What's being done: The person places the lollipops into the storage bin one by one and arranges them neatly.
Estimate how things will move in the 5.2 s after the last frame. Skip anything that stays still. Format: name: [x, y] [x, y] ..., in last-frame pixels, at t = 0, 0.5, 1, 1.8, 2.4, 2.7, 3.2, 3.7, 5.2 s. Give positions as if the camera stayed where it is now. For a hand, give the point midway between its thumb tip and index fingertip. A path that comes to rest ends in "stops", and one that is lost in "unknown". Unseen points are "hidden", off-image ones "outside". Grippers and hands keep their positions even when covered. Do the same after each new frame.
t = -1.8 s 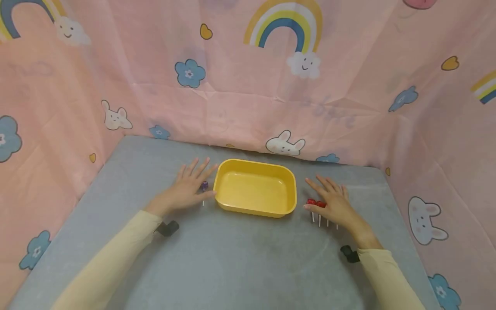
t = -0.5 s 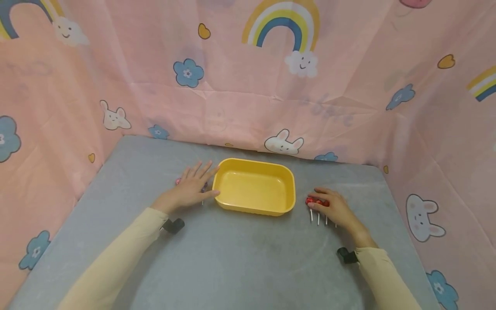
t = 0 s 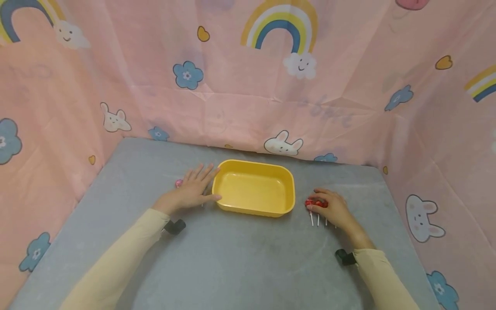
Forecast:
red lollipop with white stick: [310, 209] [310, 208] [310, 208] [309, 204] [308, 194] [304, 191] [295, 185] [285, 181] [256, 173]
right hand: [315, 201] [314, 201] [315, 201] [315, 198] [313, 188] [309, 184] [300, 180] [291, 176] [263, 168]

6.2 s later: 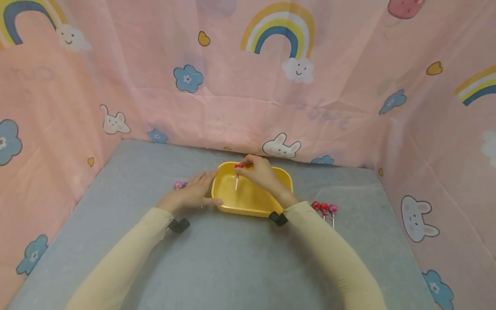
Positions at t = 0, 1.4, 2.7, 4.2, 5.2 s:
red lollipop with white stick: [238, 173] [226, 180] [223, 185] stops
right hand: [245, 168] [233, 175] [231, 181] [230, 185] [230, 185]

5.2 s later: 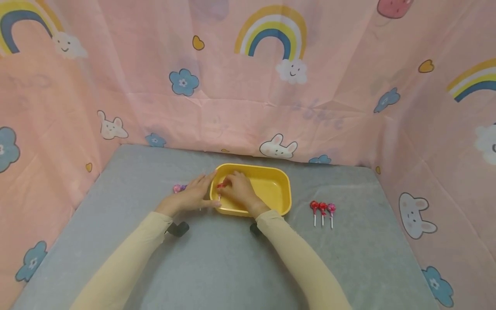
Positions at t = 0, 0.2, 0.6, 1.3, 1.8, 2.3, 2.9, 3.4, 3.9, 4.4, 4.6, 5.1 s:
right hand: [228, 187] [228, 187] [230, 186] [253, 184] [281, 181] [304, 184] [320, 191] [322, 198] [320, 201] stops

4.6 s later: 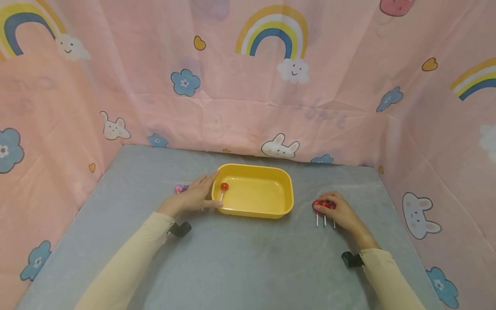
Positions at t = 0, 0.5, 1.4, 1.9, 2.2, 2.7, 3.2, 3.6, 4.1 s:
red lollipop with white stick: [317, 210] [317, 210] [317, 210] [317, 207] [318, 203] [312, 194] [302, 190] [294, 187] [286, 185]
right hand: [322, 204] [321, 203] [322, 203] [322, 200] [323, 196] [318, 187] [307, 183] [299, 180] [290, 179]

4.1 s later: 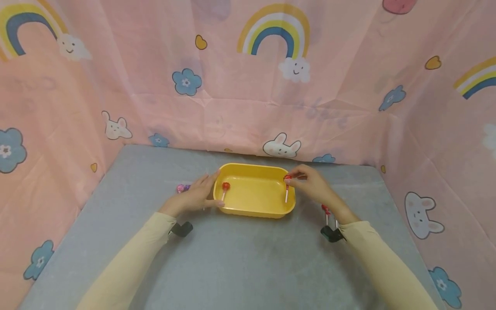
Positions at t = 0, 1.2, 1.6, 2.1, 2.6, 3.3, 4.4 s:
red lollipop with white stick: [288, 184] [270, 182] [263, 181] [256, 182] [248, 182] [239, 184] [234, 186]
right hand: [292, 179] [275, 176] [269, 175] [261, 176] [254, 177] [244, 178] [241, 181]

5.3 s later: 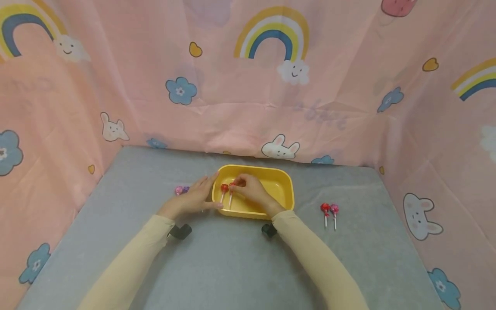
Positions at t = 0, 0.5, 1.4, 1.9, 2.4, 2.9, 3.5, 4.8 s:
right hand: [238, 186] [238, 188] [238, 189] [238, 189] [238, 188] [240, 185] [255, 179] [303, 181]

